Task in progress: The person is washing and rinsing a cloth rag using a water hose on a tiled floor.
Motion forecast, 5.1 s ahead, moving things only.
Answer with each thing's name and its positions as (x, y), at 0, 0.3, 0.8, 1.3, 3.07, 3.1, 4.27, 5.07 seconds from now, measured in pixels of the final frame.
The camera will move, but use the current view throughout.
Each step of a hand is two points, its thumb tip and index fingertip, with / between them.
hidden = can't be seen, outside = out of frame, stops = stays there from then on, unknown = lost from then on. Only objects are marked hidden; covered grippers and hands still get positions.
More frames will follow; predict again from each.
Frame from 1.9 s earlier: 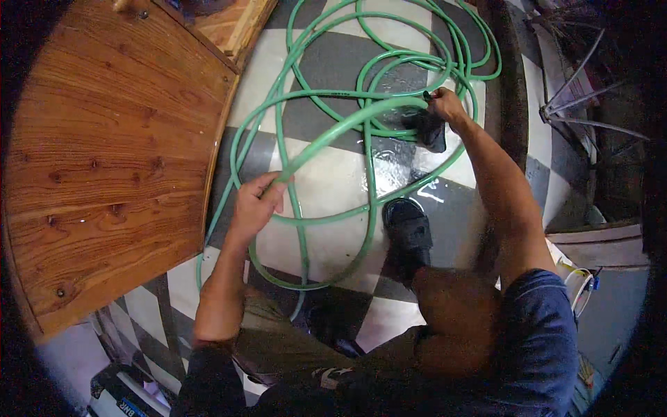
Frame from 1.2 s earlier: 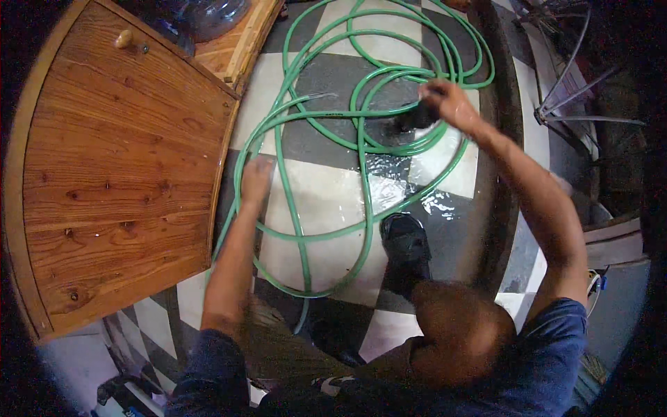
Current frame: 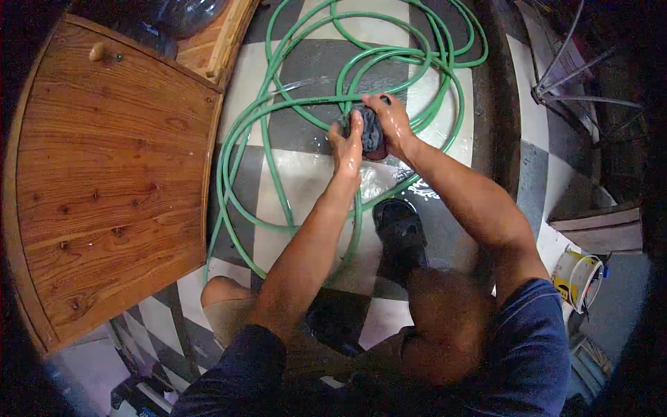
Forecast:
maroon and gray cloth rag: (368, 132) (359, 122) (361, 102) (337, 134) (313, 191) (316, 191) (309, 206) (396, 170)
left hand: (357, 115)/(350, 121) (367, 121)/(376, 119) (378, 123)/(367, 121) (347, 149)/(332, 146) (305, 210)/(312, 185) (308, 212)/(315, 187) (346, 197)/(350, 181) (241, 129)/(227, 122)
right hand: (367, 98)/(368, 105) (348, 86)/(355, 92) (342, 69)/(340, 75) (336, 110)/(343, 111) (334, 198)/(316, 170) (337, 198)/(319, 174) (347, 177)/(335, 183) (416, 153)/(406, 151)

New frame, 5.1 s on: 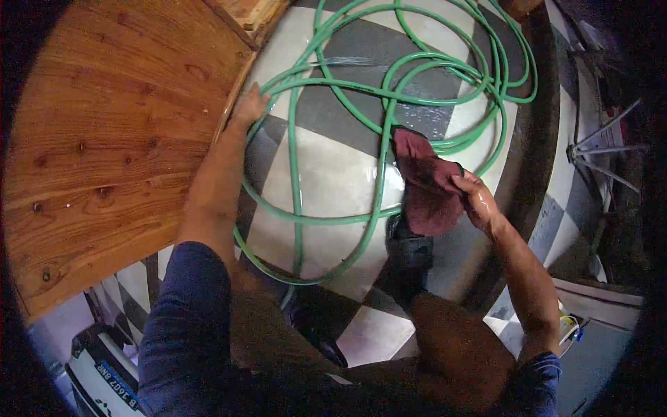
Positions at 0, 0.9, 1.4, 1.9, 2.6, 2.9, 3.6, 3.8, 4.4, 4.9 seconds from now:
green garden hose: (279, 79) (289, 121) (300, 131) (313, 129) (292, 108) (291, 133) (286, 127) (291, 128) (294, 132) (292, 136)
maroon and gray cloth rag: (427, 186) (426, 105) (415, 116) (426, 117) (415, 135) (415, 139) (414, 131) (430, 96) (437, 130) (435, 132)
left hand: (266, 94)/(251, 83) (255, 149)/(243, 144) (273, 160)/(259, 153) (290, 152)/(277, 148) (259, 140)/(246, 136) (262, 155)/(251, 150) (259, 154)/(248, 145) (264, 152)/(252, 145) (264, 155)/(251, 148) (265, 159)/(253, 152)
right hand: (453, 174)/(442, 169) (448, 82)/(434, 86) (417, 115)/(421, 117) (446, 84)/(432, 91) (399, 173)/(395, 158) (440, 125)/(442, 122) (442, 97)/(444, 100) (462, 54)/(458, 60) (447, 145)/(449, 141) (432, 133)/(436, 117)

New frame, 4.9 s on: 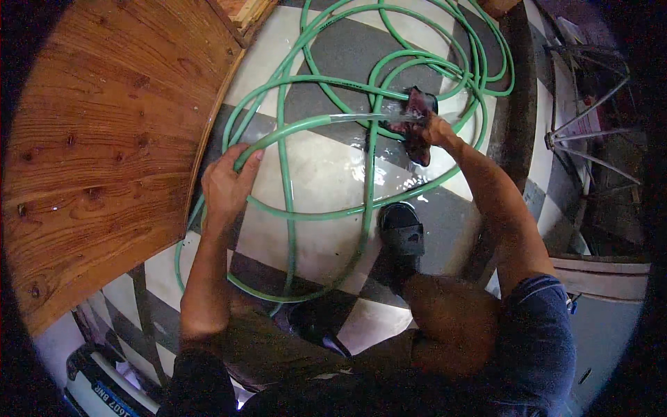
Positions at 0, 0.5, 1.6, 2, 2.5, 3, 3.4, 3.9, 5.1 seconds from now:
green garden hose: (286, 130) (275, 124) (279, 131) (276, 123) (284, 132) (271, 128) (279, 119) (283, 126) (289, 136)
maroon and gray cloth rag: (416, 124) (417, 124) (424, 133) (468, 116) (406, 135) (403, 137) (436, 118) (417, 131) (407, 130)
right hand: (413, 125)/(416, 110) (435, 94)/(435, 98) (436, 118)/(439, 118) (477, 80)/(477, 76) (414, 135)/(414, 133) (407, 128)/(403, 117) (462, 89)/(455, 91) (446, 142)/(445, 146) (428, 138)/(428, 130)

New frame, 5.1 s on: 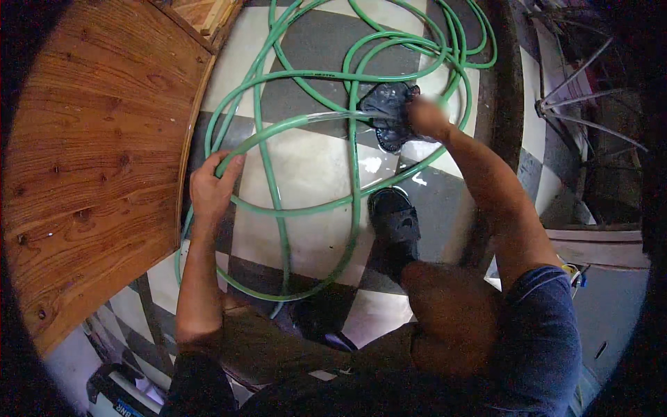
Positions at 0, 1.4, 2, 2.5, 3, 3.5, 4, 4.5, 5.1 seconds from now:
green garden hose: (264, 134) (277, 127) (272, 127) (278, 128) (275, 122) (256, 128) (240, 116) (257, 135) (260, 128)
maroon and gray cloth rag: (391, 114) (394, 116) (395, 119) (397, 118) (427, 60) (453, 47) (374, 102) (370, 107) (365, 107)
left hand: (239, 159)/(229, 156) (250, 154)/(239, 153) (248, 154)/(237, 153) (255, 153)/(244, 150) (252, 150)/(239, 149) (237, 154)/(225, 153) (217, 150)/(209, 152) (233, 164)/(224, 163) (236, 156)/(227, 156)
right hand: (413, 120)/(412, 112) (406, 105)/(410, 91) (401, 102)/(404, 109) (411, 90)/(403, 89) outside (486, 11)/outside (376, 153)/(355, 144) (401, 102)/(400, 85) (395, 89)/(397, 82)

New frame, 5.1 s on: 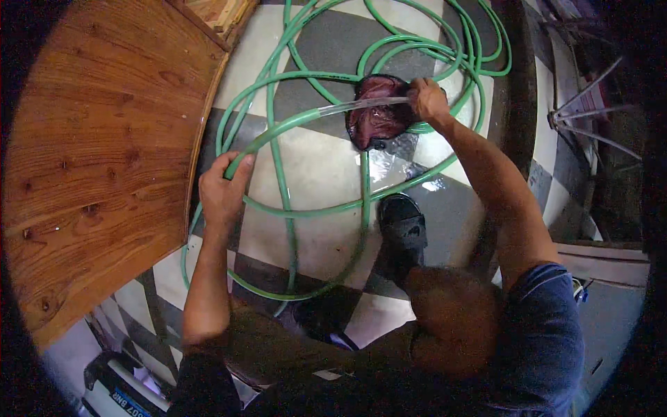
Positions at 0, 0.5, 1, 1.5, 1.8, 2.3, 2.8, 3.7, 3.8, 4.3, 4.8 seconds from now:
green garden hose: (274, 130) (243, 132) (245, 136) (251, 136) (255, 138) (260, 134) (265, 139) (259, 136) (258, 137) (269, 128) (272, 141)
maroon and gray cloth rag: (379, 111) (383, 112) (383, 116) (383, 118) (381, 119) (384, 117) (390, 121) (394, 55) (395, 48) (429, 110) (408, 108)
left hand: (249, 158)/(240, 157) (222, 165)/(213, 165) (223, 170)/(212, 168) (232, 166)/(222, 164) (234, 167)/(224, 166) (240, 161)/(228, 159) (242, 165)/(232, 162) (240, 163)/(226, 161) (238, 165)/(225, 163) (237, 164)/(225, 162) (249, 166)/(238, 163)
right hand: (410, 94)/(413, 87) (399, 88)/(400, 77) (398, 91)/(400, 86) (390, 99)/(396, 94) (391, 106)/(390, 103) (389, 91)/(393, 81) (399, 90)/(406, 97) outside outside (436, 134)/(440, 134) (420, 139)/(426, 110)

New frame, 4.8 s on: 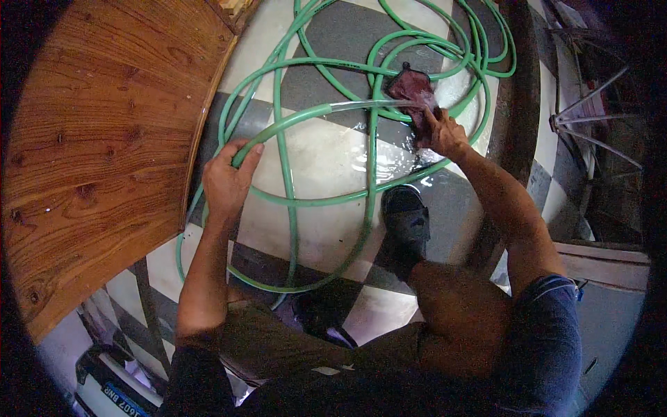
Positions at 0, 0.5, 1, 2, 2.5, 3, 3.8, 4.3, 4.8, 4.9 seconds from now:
green garden hose: (283, 123) (284, 112) (274, 120) (278, 116) (291, 115) (294, 122) (271, 61) (265, 74) stops
maroon and gray cloth rag: (415, 102) (434, 67) (423, 116) (431, 98) (430, 114) (423, 112) (418, 99) (422, 109) (406, 127) (407, 122)
left hand: (259, 148)/(246, 145) (253, 141)/(238, 138) (251, 144)/(238, 142) (252, 141)/(241, 140) (260, 141)/(249, 139) (269, 148)/(256, 144) (251, 79)/(241, 84) (306, 101)/(301, 102) (402, 102)/(411, 107) (403, 98)/(414, 102)
right hand: (426, 133)/(433, 105) (455, 58)/(455, 60) (445, 123)/(450, 118) (457, 59)/(448, 52) (446, 120)/(453, 105) (432, 108)/(435, 103) (437, 70)/(437, 71) (428, 90)/(427, 92) (403, 96)/(410, 104) (414, 85)/(418, 96)

